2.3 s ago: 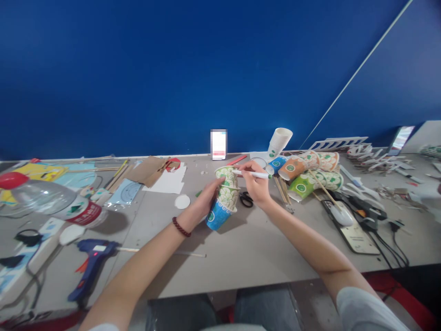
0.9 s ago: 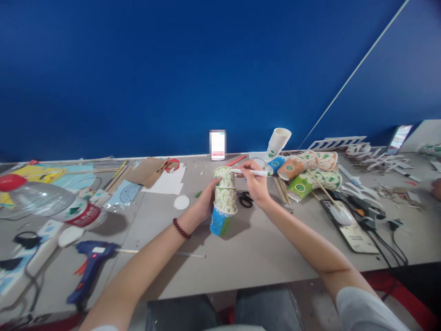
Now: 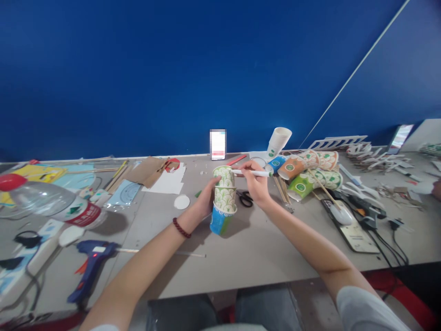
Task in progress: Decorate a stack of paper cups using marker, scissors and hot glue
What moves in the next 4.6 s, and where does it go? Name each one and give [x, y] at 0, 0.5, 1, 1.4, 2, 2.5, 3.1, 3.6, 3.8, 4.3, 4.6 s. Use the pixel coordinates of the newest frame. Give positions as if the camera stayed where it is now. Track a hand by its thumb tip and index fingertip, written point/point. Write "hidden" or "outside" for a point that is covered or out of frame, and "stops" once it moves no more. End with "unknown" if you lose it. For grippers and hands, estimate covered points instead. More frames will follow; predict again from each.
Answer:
stack of leaf-patterned and blue-green paper cups: [224, 200] [224, 200] [223, 200] [224, 200] [224, 200] [222, 199] [221, 202] [230, 206] [242, 213] [223, 213] [221, 213]
white marker with green tip: [252, 173] [251, 173] [252, 171] [252, 173] [255, 171] [255, 168] [258, 164] [243, 171] [243, 173] [236, 181] [235, 180]
left hand: [222, 177]/[232, 180] [222, 177]/[231, 180] [222, 177]/[232, 180] [222, 177]/[232, 181] [219, 177]/[232, 182] [213, 177]/[229, 178] [217, 180]/[229, 184] [226, 186]/[230, 187] [225, 188]/[229, 186] [205, 198]/[202, 193] [204, 194]/[206, 194]
right hand: [243, 169]/[241, 172] [243, 169]/[241, 171] [245, 168]/[243, 171] [244, 169]/[242, 171] [247, 167]/[245, 169] [249, 162]/[244, 162] [250, 159]/[245, 160] [236, 170]/[231, 168] [234, 171]/[229, 169] [229, 177]/[226, 177] [228, 178]/[226, 176]

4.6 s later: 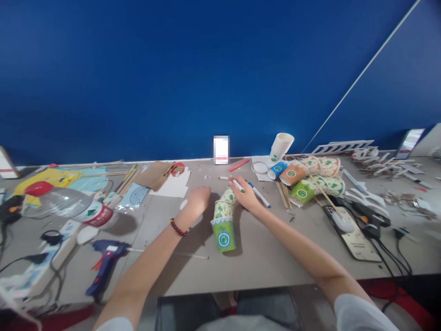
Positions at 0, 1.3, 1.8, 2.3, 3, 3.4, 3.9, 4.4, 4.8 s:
white marker with green tip: [238, 185] [246, 211] [246, 216] [248, 218] [244, 218] [243, 217] [255, 185] [244, 184] [234, 183]
green marker cap: hidden [221, 210] [221, 215] [224, 221] [223, 218] [223, 217] [241, 172] [229, 183] [224, 181]
white paper disc: [183, 205] [183, 205] [183, 205] [183, 205] [183, 205] [183, 205] [183, 205] [186, 207] [196, 196]
left hand: [208, 199]/[210, 198] [222, 213]/[221, 204] [225, 219]/[227, 216] [228, 224]/[231, 221] [228, 221]/[229, 219] [226, 219]/[228, 216] [181, 201]/[183, 197] [184, 200]/[184, 202] [191, 192]/[191, 194]
right hand: [231, 183]/[229, 181] [243, 214]/[241, 211] [241, 219]/[239, 216] [245, 223]/[239, 219] [241, 221]/[235, 217] [240, 219]/[235, 217] [258, 190]/[255, 183] [245, 184]/[241, 182] [239, 184]/[237, 183]

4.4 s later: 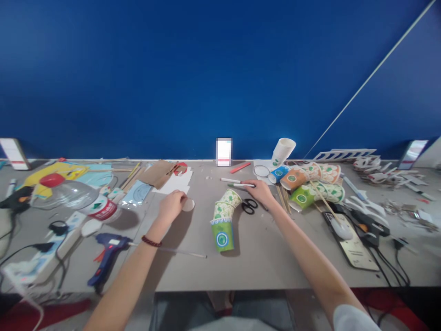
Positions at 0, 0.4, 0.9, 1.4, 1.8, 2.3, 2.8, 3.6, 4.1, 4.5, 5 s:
stack of leaf-patterned and blue-green paper cups: [223, 218] [223, 218] [214, 206] [207, 178] stops
white marker with green tip: [245, 186] [236, 185] [238, 185] [240, 185] stops
white paper disc: [188, 205] [198, 195] [198, 198] [213, 191] [214, 197] [212, 199] [210, 195] [211, 197] stops
black-handled scissors: [248, 204] [248, 204] [248, 204] [247, 203] [246, 202] [248, 204] [244, 202] [237, 206] [236, 208] stops
left hand: [185, 199]/[186, 201] [193, 191]/[193, 193] [194, 190]/[192, 192] [211, 189]/[208, 188] [211, 196]/[210, 192] [211, 196]/[210, 193] [213, 196]/[208, 191] [214, 197]/[211, 191] [214, 198]/[213, 192] [212, 196]/[211, 191] [216, 198]/[217, 197]
right hand: [246, 186]/[243, 183] [240, 186]/[238, 185] [231, 192]/[232, 195] [223, 184]/[225, 182] [246, 203]/[246, 202] [250, 207]/[250, 207] [245, 204]/[246, 205] [239, 212]/[240, 208] [239, 213]/[240, 213] stops

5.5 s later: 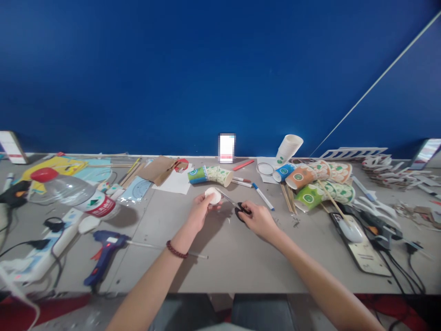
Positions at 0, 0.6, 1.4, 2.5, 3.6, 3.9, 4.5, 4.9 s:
left hand: [217, 194]/[217, 195] [218, 196]/[219, 198] [225, 201]/[225, 204] [223, 202]/[223, 206] [224, 200]/[222, 206] [225, 200]/[223, 207] [220, 198]/[220, 204] [219, 201]/[219, 207]

